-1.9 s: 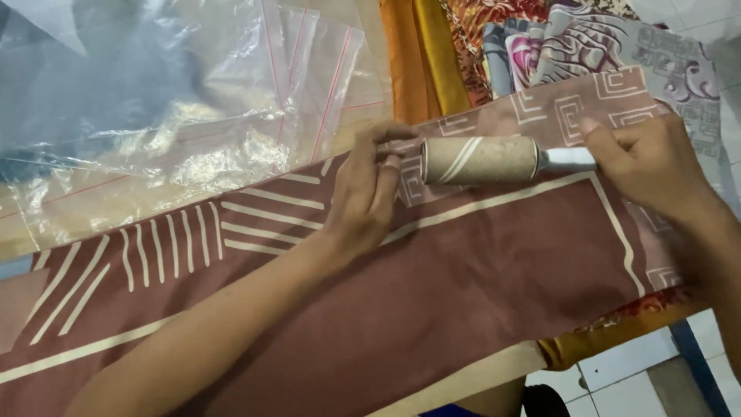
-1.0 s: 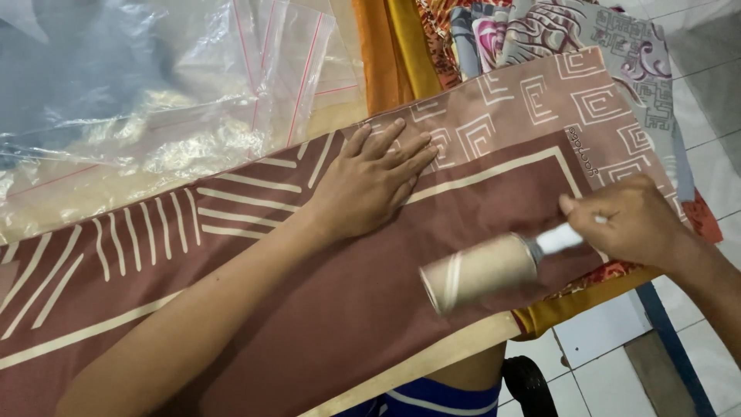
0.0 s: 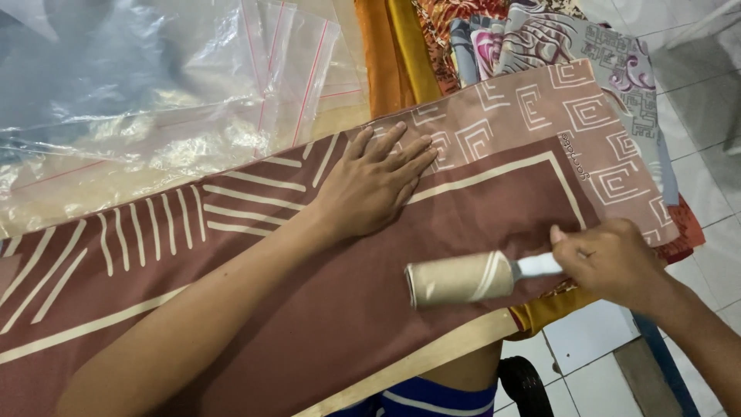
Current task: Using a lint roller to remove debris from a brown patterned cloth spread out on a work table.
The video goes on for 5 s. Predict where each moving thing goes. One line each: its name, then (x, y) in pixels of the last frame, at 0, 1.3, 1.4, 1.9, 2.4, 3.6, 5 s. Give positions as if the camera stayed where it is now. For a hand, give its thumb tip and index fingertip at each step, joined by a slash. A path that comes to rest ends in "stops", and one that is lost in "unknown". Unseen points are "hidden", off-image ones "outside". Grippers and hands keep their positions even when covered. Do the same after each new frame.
lint roller with white and grey handle: (491, 275) (422, 159) (417, 138) (432, 191) (417, 142) (397, 147) (390, 179)
left hand: (418, 181)/(438, 150) (467, 362)/(492, 299) (467, 363)/(494, 300) (467, 361)/(491, 299) (469, 362)/(488, 298) (469, 364)/(495, 298) (320, 70)/(334, 139)
right hand: (555, 242)/(575, 273) (460, 157)/(489, 149) (455, 140)/(481, 127) (472, 176)/(495, 167) (462, 137)/(488, 146) (439, 149)/(463, 143) (421, 195)/(446, 182)

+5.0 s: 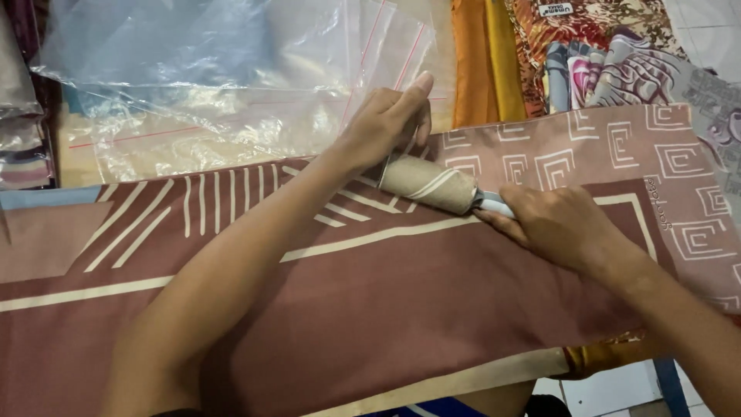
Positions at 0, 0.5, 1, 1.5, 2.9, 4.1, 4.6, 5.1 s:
lint roller with white and grey handle: (456, 193) (453, 274) (480, 236) (468, 329) (468, 306) (509, 354) (505, 312) (507, 259)
left hand: (428, 78)/(421, 146) (436, 93)/(441, 151) (454, 130)/(409, 164) (458, 138)/(401, 161) stops
right hand: (486, 215)/(514, 206) (491, 289)/(518, 286) (522, 259)/(551, 249) (501, 336)/(534, 319) (503, 322)/(533, 321) (557, 312)/(587, 341) (562, 290)/(586, 319) (573, 251)/(596, 285)

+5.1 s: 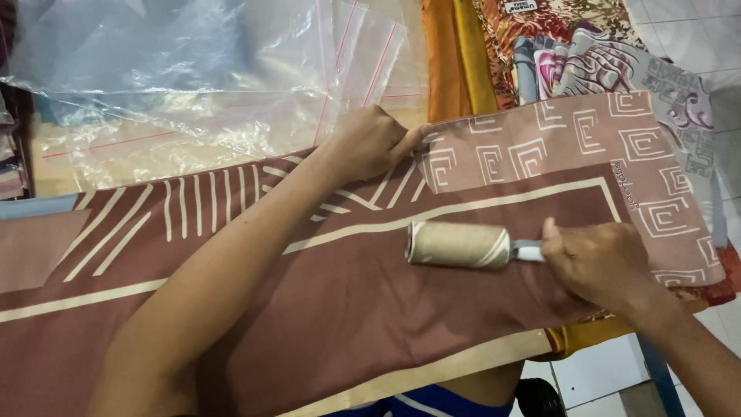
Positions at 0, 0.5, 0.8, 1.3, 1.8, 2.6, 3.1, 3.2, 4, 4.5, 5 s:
lint roller with white and grey handle: (489, 248) (487, 278) (472, 300) (446, 270) (448, 370) (434, 336) (431, 289) (425, 301) (411, 224) (428, 160) (374, 214)
left hand: (428, 132)/(378, 157) (428, 132)/(379, 156) (429, 132)/(379, 157) (429, 133)/(378, 158) (429, 133)/(377, 158) (430, 133)/(378, 159) (332, 168)/(340, 153) (304, 190)/(312, 171) (287, 189)/(280, 159) (276, 176)/(263, 155) (267, 166)/(265, 168)
right hand: (549, 236)/(574, 268) (542, 254)/(563, 286) (523, 270)/(539, 288) (499, 269)/(514, 281) (502, 333)/(516, 343) (491, 318)/(509, 333) (487, 284)/(505, 305) (478, 290)/(500, 311) (461, 214)/(478, 231) (480, 152)/(497, 186) (424, 193)/(450, 217)

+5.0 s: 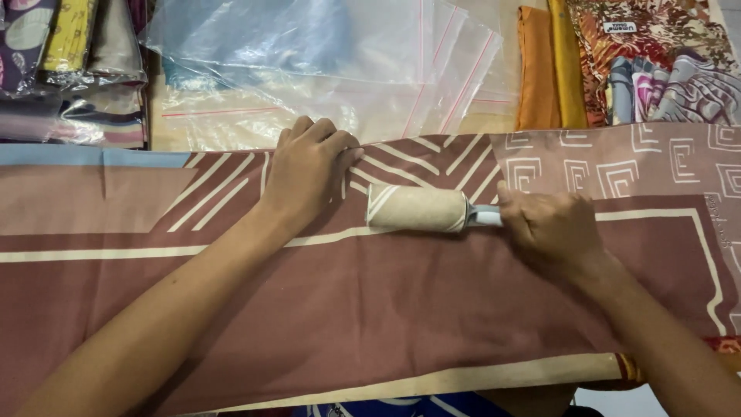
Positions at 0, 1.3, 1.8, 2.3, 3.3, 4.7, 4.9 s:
lint roller with white and grey handle: (447, 212) (441, 221) (440, 263) (428, 246) (436, 242) (429, 353) (437, 352)
right hand: (505, 198)/(525, 226) (484, 239)/(506, 241) (490, 263)/(498, 263) (475, 257)/(487, 261) (471, 272)/(508, 270) (466, 368)/(507, 353) (480, 362)/(516, 347)

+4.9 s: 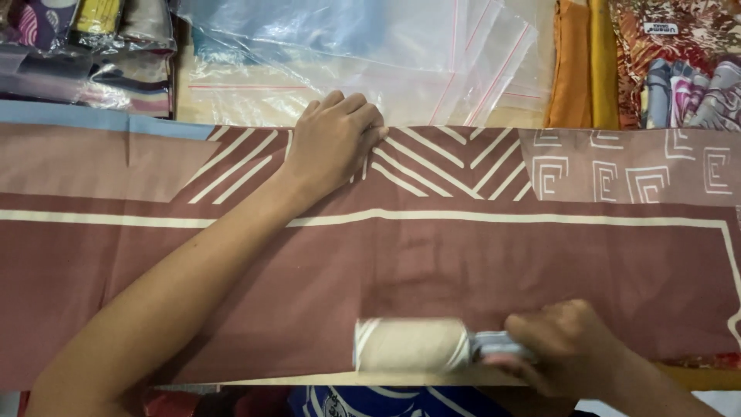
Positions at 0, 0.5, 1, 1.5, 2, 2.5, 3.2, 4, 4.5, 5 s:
lint roller with white and grey handle: (447, 345) (467, 304) (487, 279) (468, 349) (468, 217) (442, 181) (464, 132) (450, 169) (432, 277) (459, 184)
left hand: (385, 128)/(371, 129) (385, 128)/(370, 129) (385, 127)/(371, 127) (385, 128)/(370, 128) (386, 129)/(373, 128) (375, 118)/(372, 125) (371, 136)/(350, 129) (367, 126)/(342, 120) (366, 124)/(341, 118) (371, 121)/(347, 111)
right hand: (491, 358)/(529, 346) (504, 331)/(536, 326) (531, 309)/(555, 306) (510, 364)/(548, 362) (505, 244)/(539, 246) (480, 189)/(515, 199) (499, 155)/(520, 166) (482, 205)/(520, 200) (471, 290)/(513, 277) (490, 217)/(529, 220)

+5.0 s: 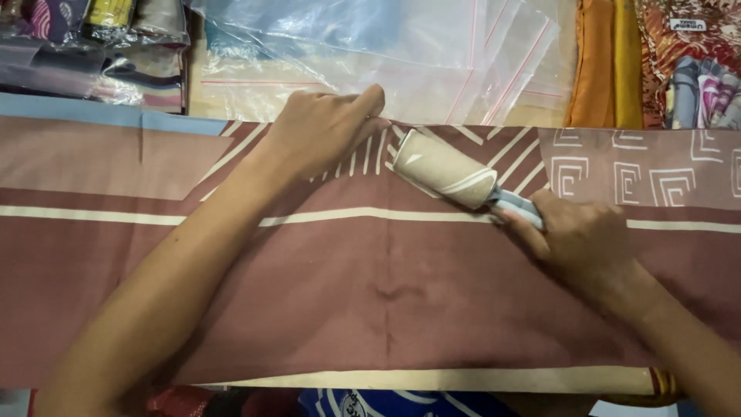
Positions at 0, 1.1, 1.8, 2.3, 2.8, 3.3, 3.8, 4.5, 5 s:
lint roller with white and grey handle: (474, 184) (488, 205) (593, 220) (484, 341) (471, 235) (446, 344) (460, 191) (483, 143) (495, 140)
right hand: (506, 219)/(546, 223) (520, 240)/(554, 240) (636, 266)/(646, 275) (532, 369)/(573, 365) (511, 274)/(544, 275) (493, 354)/(534, 331) (493, 209)/(534, 211) (522, 174)/(548, 172) (532, 177)/(552, 162)

